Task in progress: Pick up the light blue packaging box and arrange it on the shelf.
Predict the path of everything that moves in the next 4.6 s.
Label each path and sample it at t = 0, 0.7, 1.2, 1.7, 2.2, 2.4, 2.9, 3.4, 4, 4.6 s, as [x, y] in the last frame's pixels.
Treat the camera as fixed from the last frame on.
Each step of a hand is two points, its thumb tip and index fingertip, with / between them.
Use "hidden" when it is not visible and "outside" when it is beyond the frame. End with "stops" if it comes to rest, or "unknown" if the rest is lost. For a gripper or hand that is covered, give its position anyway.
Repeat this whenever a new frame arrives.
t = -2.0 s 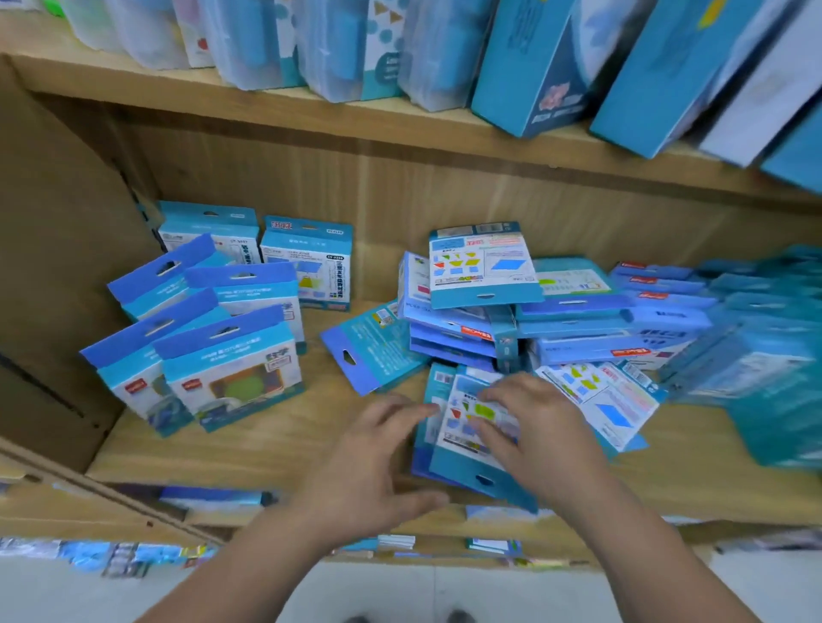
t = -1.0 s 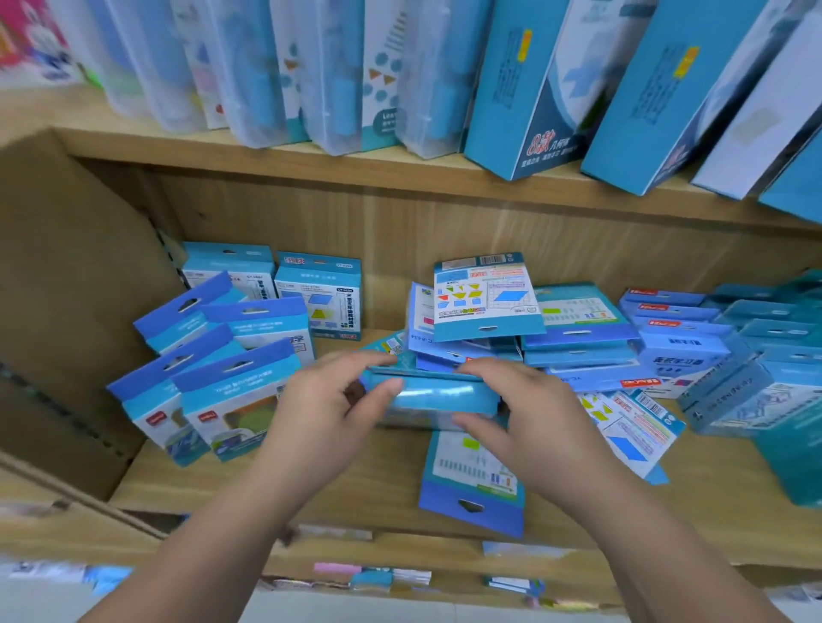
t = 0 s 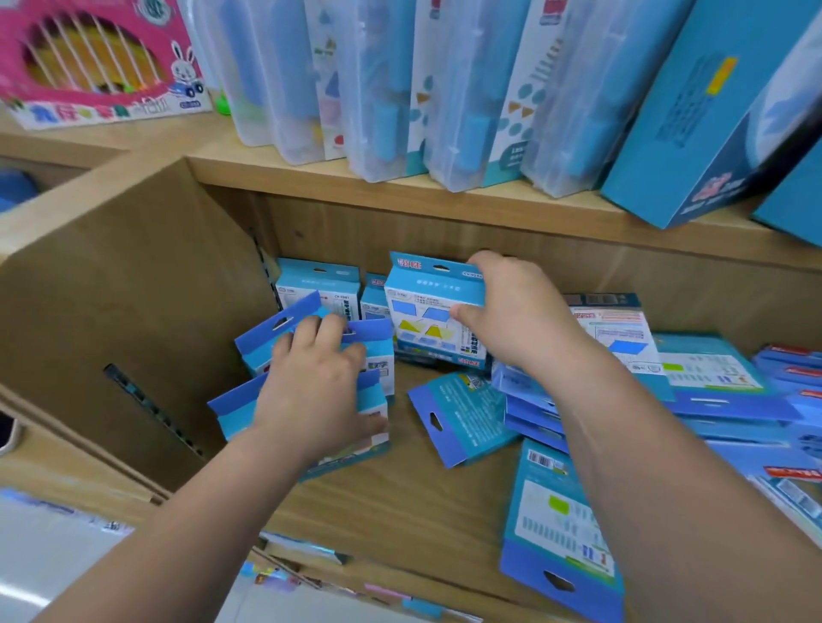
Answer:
teal box with yellow and blue shapes: [434, 311] [384, 335] [368, 335] [389, 324] stops
teal box with yellow and blue shapes: [616, 340] [616, 340] [616, 340] [581, 346] [597, 338] [581, 336] [440, 321] [375, 334] [372, 355] [387, 360]
teal and blue box with green disc window: [340, 434] [304, 428] [290, 428] [275, 417] [275, 417] [275, 417] [304, 447] [285, 457] [254, 415] [254, 415]
left hand: [395, 422]/[363, 354] [331, 410]/[314, 354] [338, 402]/[324, 330] [471, 417]/[475, 354] [556, 377]/[549, 357] [528, 318]/[535, 307] [357, 377]/[354, 332] [333, 382]/[322, 360] [376, 329]/[378, 297] [395, 353]/[388, 314]
right hand: [450, 306]/[465, 274] [408, 326]/[410, 294] [415, 335]/[430, 292] [562, 419]/[593, 352] [634, 376]/[619, 345] [629, 320]/[613, 307] [487, 288]/[488, 304] [423, 309]/[441, 337] [420, 352]/[431, 312] [466, 505]/[461, 481]

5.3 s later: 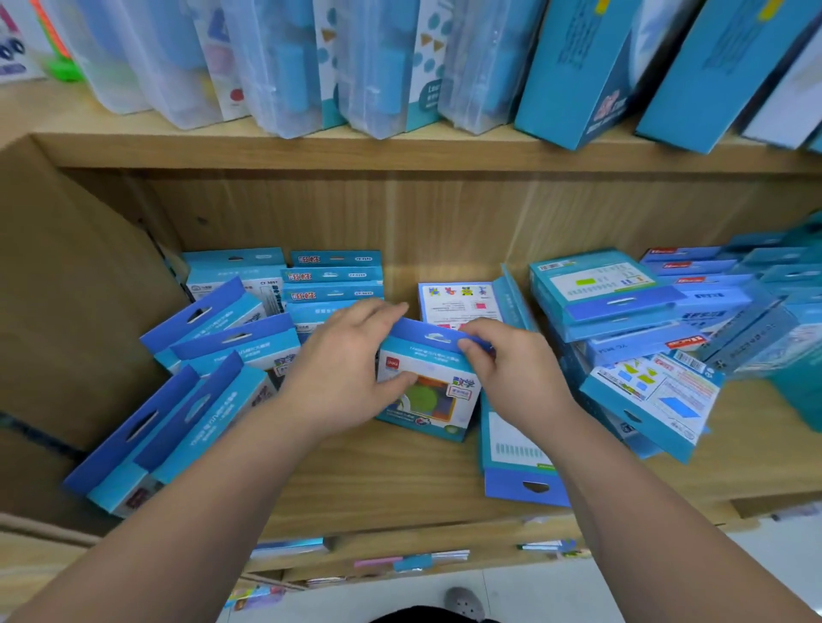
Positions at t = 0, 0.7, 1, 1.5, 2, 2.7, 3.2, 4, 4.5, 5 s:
teal and blue box with green disc window: [429, 379] [372, 392] [328, 383] [351, 370] [295, 373] stops
periwinkle box with red label: [459, 306] [459, 306] [459, 306] [459, 306] [468, 317] [506, 324] [542, 322] outside [760, 322] [750, 317]
teal box with white printed label: [514, 304] [514, 304] [514, 304] [515, 301] [527, 316] [540, 315] [535, 315] stops
left hand: [414, 371]/[403, 303] [357, 392]/[344, 356] [329, 384]/[299, 350] [386, 346]/[352, 299] [474, 363]/[471, 317] [495, 298]/[478, 307] [549, 288]/[528, 257] [809, 294]/outside [741, 313]/[737, 278] [742, 298]/[730, 270]
right hand: [464, 341]/[460, 340] [395, 384]/[394, 338] [433, 385]/[444, 335] [508, 364]/[516, 331] [538, 371]/[537, 327] [538, 342]/[538, 302] [582, 320]/[586, 284] outside [806, 343]/outside [781, 351]/[790, 328]

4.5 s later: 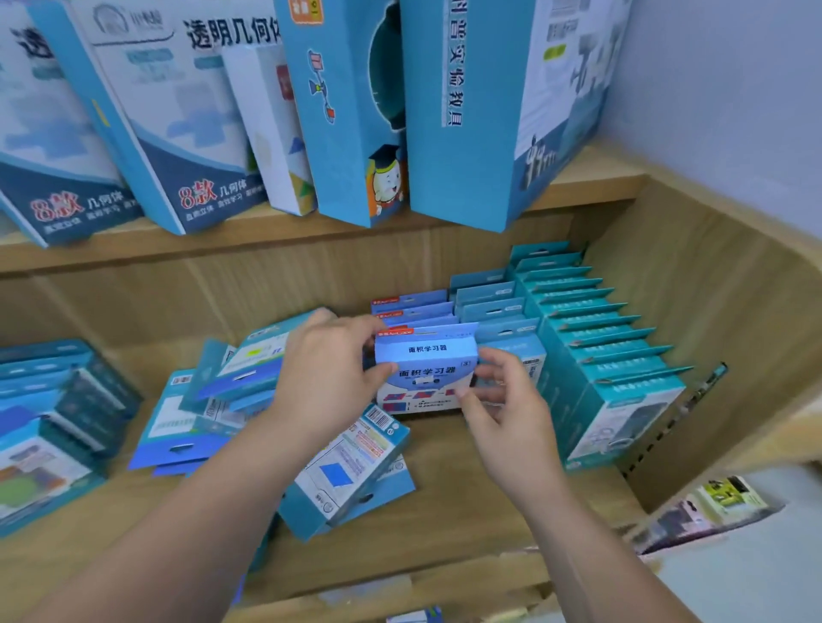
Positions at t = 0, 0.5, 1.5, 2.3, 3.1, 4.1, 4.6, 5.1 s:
periwinkle box with red label: [425, 370] [427, 363] [421, 381] [428, 375] [407, 375] stops
teal and blue box with blue window: [173, 421] [173, 421] [173, 421] [173, 421] [186, 416] [98, 438] [78, 471] [28, 489]
teal box with white printed label: [212, 389] [212, 389] [212, 389] [212, 389] [193, 391] [156, 408] [147, 403] [142, 415]
left hand: [395, 364]/[386, 329] [400, 347]/[390, 320] [392, 373]/[378, 350] [408, 364]/[389, 329] [167, 482]/[169, 431] [45, 421]/[64, 429] [48, 419]/[40, 443] outside
right hand: [462, 388]/[473, 355] [449, 398]/[461, 372] [410, 452]/[387, 455] [433, 401]/[428, 388] [191, 460]/[203, 423] [142, 445]/[188, 414] [156, 468]/[179, 438] [218, 448]/[239, 437]

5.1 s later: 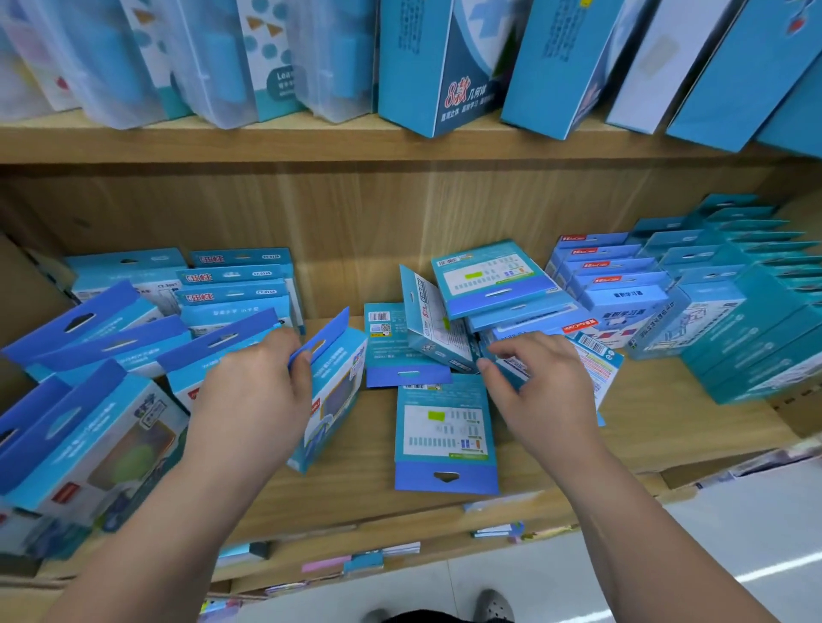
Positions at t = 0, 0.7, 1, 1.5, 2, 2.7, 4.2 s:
teal and blue box with green disc window: [212, 357] [212, 357] [212, 357] [212, 357] [212, 357] [264, 360] [241, 404]
teal box with yellow and blue shapes: [588, 370] [588, 370] [556, 366] [552, 378] [564, 374] [372, 251] [239, 322]
left hand: [300, 351]/[292, 368] [411, 401]/[398, 386] [476, 448]/[460, 417] [478, 438]/[460, 383] [535, 377]/[537, 339] [256, 371]/[218, 304] [223, 405]/[194, 365]
right hand: [488, 360]/[496, 352] [445, 496]/[432, 428] [492, 433]/[517, 397] [576, 419]/[560, 383] [612, 326]/[609, 348] [386, 243]/[397, 218] [243, 313]/[248, 280]

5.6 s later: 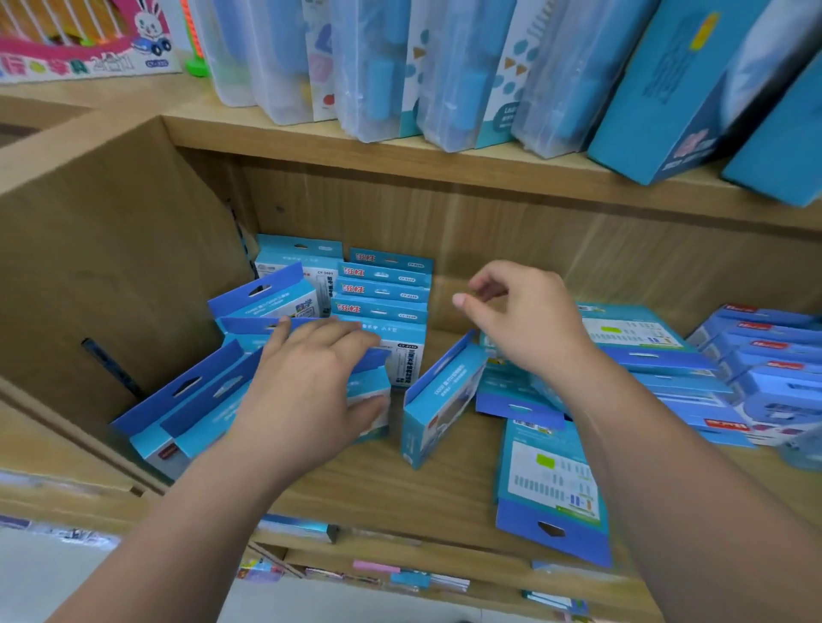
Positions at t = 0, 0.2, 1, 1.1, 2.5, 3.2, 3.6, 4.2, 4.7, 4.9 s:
teal and blue box with green disc window: [363, 392] [280, 398] stops
teal and blue box with blue window: [636, 337] [600, 330] [642, 306] [640, 298] [661, 374] [657, 410] [678, 407] [699, 428] [793, 465] [749, 451]
light blue box with colorful shapes: [651, 471] [651, 471] [651, 471] [651, 471] [651, 471] [651, 471] [651, 471] [639, 460] [694, 413] [705, 419]
light blue box with colorful shapes: hidden hidden [714, 358] [716, 359] [697, 359] [710, 369] [710, 368] [760, 369] stops
periwinkle box with red label: hidden hidden [690, 397] [691, 398] [683, 394] [696, 313] [696, 313] [737, 329] stops
light blue box with hang tab: hidden hidden [685, 422] [685, 422] [641, 410] [615, 298] [607, 297] [618, 286] stops
left hand: [388, 402]/[378, 337] [468, 362]/[457, 322] [617, 302]/[620, 313] [612, 278]/[613, 296] [592, 304]/[586, 328] [579, 348]/[579, 373] [583, 338]/[584, 365] [588, 359]/[578, 354] [660, 359]/[620, 332] [661, 415]/[610, 361]
right hand: [455, 297]/[471, 296] [573, 311]/[586, 311] [679, 370]/[706, 307] [680, 373]/[697, 313] [675, 425]/[679, 345] [688, 365]/[710, 296] [686, 370]/[703, 294] [686, 552]/[649, 437] [755, 397]/[773, 421] [770, 399]/[787, 422]

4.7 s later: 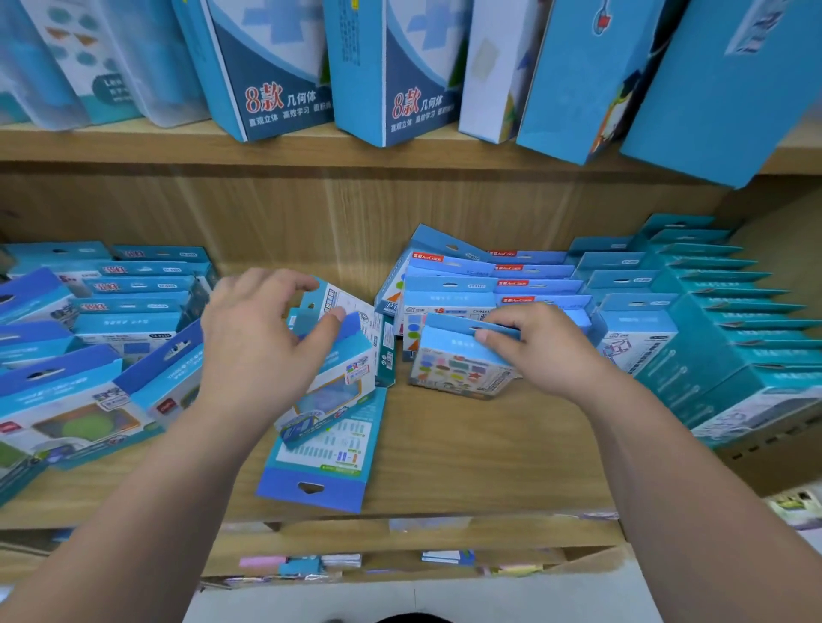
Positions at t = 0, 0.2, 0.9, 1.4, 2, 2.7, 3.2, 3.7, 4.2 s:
teal and blue box with blue window: [331, 379] [338, 375] [327, 384] [337, 347] stops
light blue box with colorful shapes: [465, 356] [476, 359] [459, 371] [470, 369] [520, 374] [532, 404] [528, 404] [541, 401] [553, 416]
light blue box with colorful shapes: [446, 301] [446, 301] [446, 301] [469, 298] [462, 327] [469, 373] [501, 359] [523, 357] [536, 365]
periwinkle box with red label: [450, 266] [450, 266] [450, 266] [450, 266] [450, 266] [450, 266] [452, 297] [455, 309] [441, 319]
left hand: [336, 307]/[312, 289] [369, 360]/[334, 318] [389, 347]/[366, 294] [474, 351]/[446, 285] [453, 325]/[438, 291] [464, 368]/[467, 347] [432, 282]/[419, 241] [433, 311]/[429, 277] [436, 313]/[425, 277]
right hand: [477, 330]/[486, 349] [490, 329]/[497, 348] [452, 371]/[457, 324] [487, 386]/[503, 338] [530, 381]/[543, 347] [542, 410]/[548, 358] [540, 421]/[539, 349] [546, 423]/[555, 353] [567, 436]/[565, 365]

